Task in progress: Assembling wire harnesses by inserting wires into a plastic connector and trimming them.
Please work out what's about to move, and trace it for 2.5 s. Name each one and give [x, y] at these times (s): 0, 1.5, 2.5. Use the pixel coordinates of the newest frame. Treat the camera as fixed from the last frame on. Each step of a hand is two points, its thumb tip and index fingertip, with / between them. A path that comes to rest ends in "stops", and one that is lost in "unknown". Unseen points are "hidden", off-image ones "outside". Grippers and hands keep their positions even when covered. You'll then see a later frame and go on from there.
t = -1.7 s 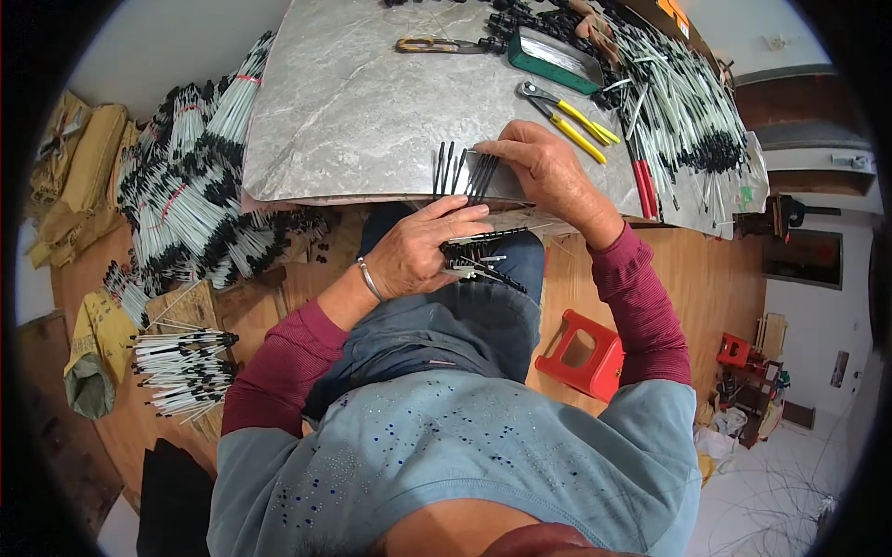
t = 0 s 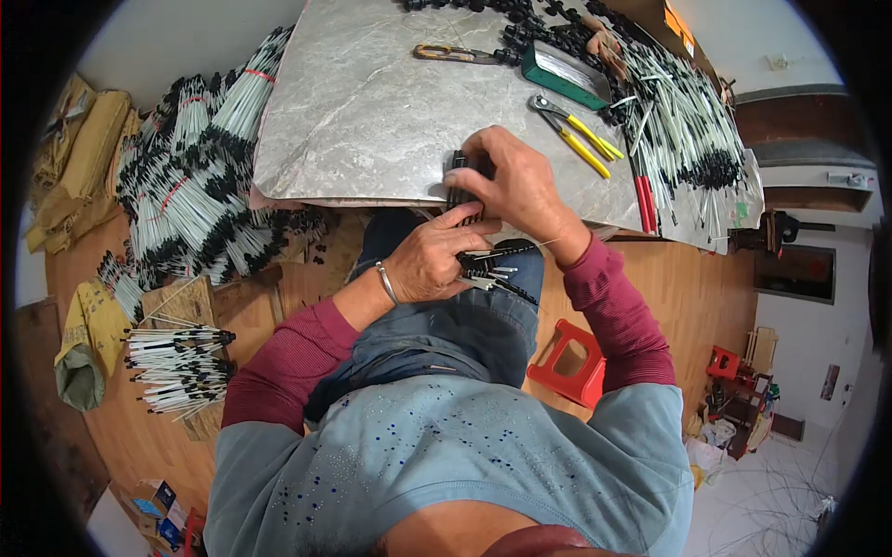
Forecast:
right hand: [457, 174]/[470, 154] [468, 153]/[477, 147] [480, 170]/[475, 161]

